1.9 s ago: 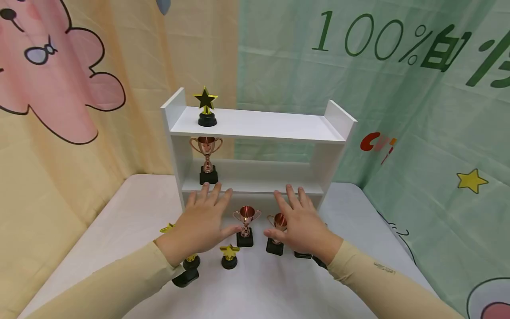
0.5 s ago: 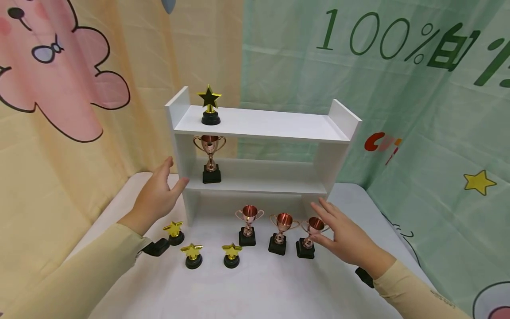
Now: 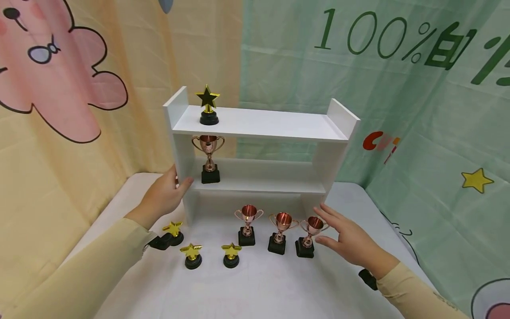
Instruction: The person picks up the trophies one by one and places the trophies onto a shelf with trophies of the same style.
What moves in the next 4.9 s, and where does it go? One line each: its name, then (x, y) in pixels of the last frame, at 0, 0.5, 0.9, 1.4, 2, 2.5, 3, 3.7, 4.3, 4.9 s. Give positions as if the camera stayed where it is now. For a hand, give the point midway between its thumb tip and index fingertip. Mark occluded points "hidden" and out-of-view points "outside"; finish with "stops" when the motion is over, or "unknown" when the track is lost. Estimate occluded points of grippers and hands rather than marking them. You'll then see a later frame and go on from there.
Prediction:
copper cup trophy with black base: (308, 237) (308, 237) (309, 237) (308, 237) (311, 236) (315, 229) (317, 220) (312, 208) (305, 192) (281, 181)
right hand: (314, 225) (314, 228) (312, 227) (311, 227) (313, 226) (318, 219) (321, 212) (315, 199) (309, 183) (283, 172)

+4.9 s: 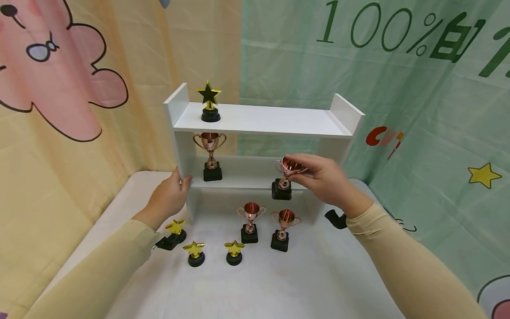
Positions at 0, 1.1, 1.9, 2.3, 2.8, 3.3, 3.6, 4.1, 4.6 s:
copper cup trophy with black base: (284, 179) (247, 167) (243, 166) stops
right hand: (286, 169) (244, 154) (236, 150) (235, 149) (234, 148) stops

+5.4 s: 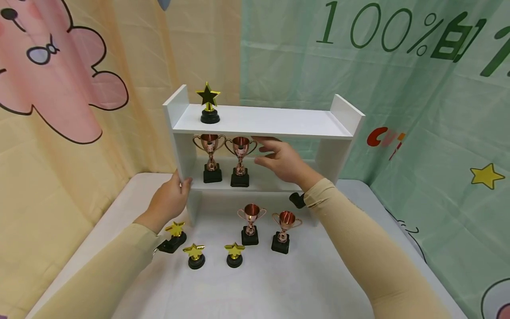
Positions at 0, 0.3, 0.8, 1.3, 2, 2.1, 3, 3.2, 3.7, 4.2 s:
right hand: (251, 148) (265, 151) (288, 182) (285, 220) (283, 224) stops

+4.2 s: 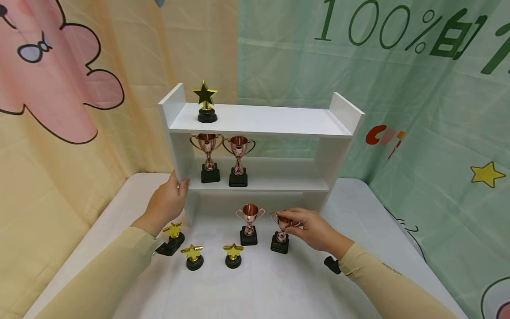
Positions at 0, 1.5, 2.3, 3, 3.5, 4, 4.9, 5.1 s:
copper cup trophy with black base: (281, 232) (287, 220) (288, 209) (283, 191) (280, 177) (275, 169) (272, 166) (271, 166)
right hand: (279, 225) (287, 214) (289, 201) (286, 181) (281, 166) (275, 157) (270, 152) (269, 151)

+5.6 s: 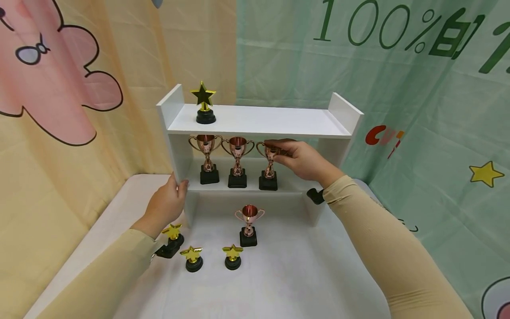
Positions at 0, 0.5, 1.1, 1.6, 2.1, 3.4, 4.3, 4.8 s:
right hand: (267, 151) (267, 150) (267, 149) (267, 149) (266, 149) (267, 149) (290, 153) (281, 192)

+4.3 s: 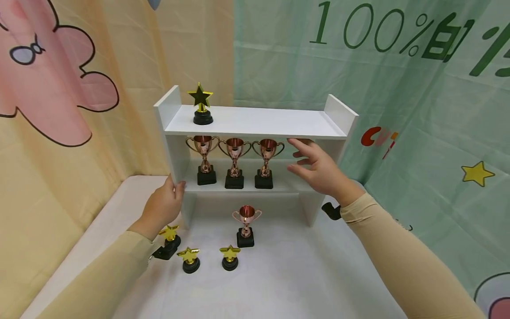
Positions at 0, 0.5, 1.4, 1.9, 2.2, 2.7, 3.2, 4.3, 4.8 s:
right hand: (287, 153) (278, 192) (245, 218) (240, 219) (240, 218) (240, 218) (241, 218) (243, 216) (243, 221)

